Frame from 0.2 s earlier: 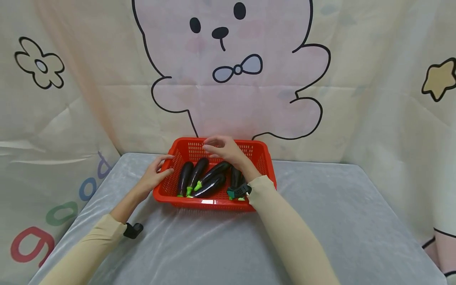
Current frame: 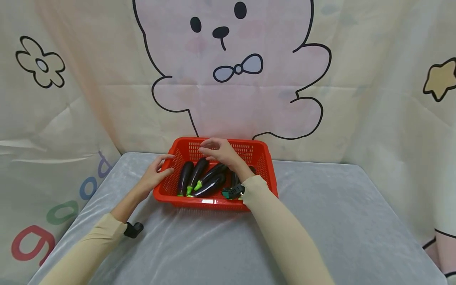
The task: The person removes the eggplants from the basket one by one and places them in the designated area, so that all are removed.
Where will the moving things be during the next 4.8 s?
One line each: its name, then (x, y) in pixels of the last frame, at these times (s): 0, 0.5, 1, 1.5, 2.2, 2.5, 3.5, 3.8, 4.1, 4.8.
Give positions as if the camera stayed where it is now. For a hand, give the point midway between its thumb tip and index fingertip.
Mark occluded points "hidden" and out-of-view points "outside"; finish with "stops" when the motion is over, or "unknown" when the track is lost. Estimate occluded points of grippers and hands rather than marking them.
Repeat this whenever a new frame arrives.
right hand: (203, 149) (193, 154) (190, 154) (187, 156) (186, 160) (186, 163) stops

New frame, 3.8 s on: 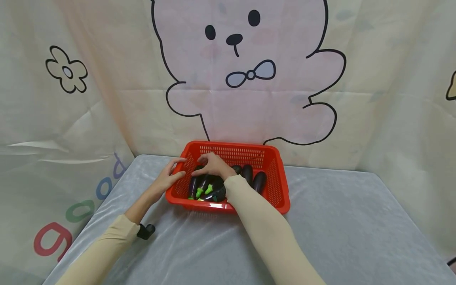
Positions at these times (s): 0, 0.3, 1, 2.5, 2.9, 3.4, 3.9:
dark purple eggplant: (195, 182) (195, 181) (194, 180) (202, 167) (218, 160) (245, 155) (264, 154)
right hand: (197, 169) (197, 171) (195, 168) (205, 152) (222, 142) (250, 137) (271, 135)

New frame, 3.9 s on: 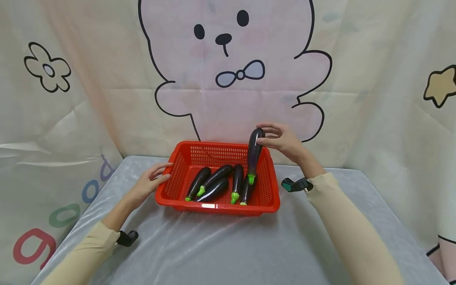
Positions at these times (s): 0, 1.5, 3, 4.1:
dark purple eggplant: (254, 153) (299, 173) (289, 181) (286, 179)
right hand: (261, 135) (304, 156) (291, 164) (296, 164)

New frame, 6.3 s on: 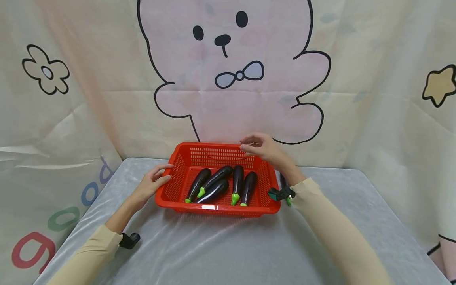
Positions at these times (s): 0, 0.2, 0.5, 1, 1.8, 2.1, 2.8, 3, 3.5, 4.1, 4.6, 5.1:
right hand: (244, 146) (238, 147) (229, 148) (218, 149) (208, 157) (205, 160) (203, 162) (202, 164) (203, 166) (205, 169) (204, 173) (201, 173)

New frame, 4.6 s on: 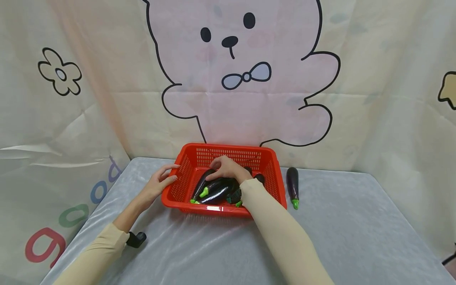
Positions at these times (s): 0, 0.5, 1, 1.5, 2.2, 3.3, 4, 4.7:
dark purple eggplant: (202, 184) (199, 184) (195, 181) (193, 181) (194, 175) (221, 159) (253, 158) (275, 160)
right hand: (210, 174) (207, 174) (202, 170) (199, 167) (198, 159) (228, 142) (260, 140) (283, 142)

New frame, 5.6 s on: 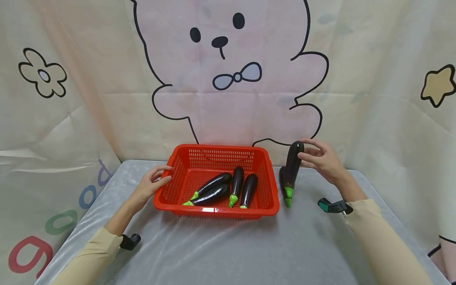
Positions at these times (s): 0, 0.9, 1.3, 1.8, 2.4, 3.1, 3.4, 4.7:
dark purple eggplant: (293, 167) (302, 184) (301, 186) (298, 186) (301, 186) (301, 186) (301, 186) hidden
right hand: (303, 149) (309, 168) (308, 170) (304, 172) (308, 169) (309, 157) (301, 151) (258, 136)

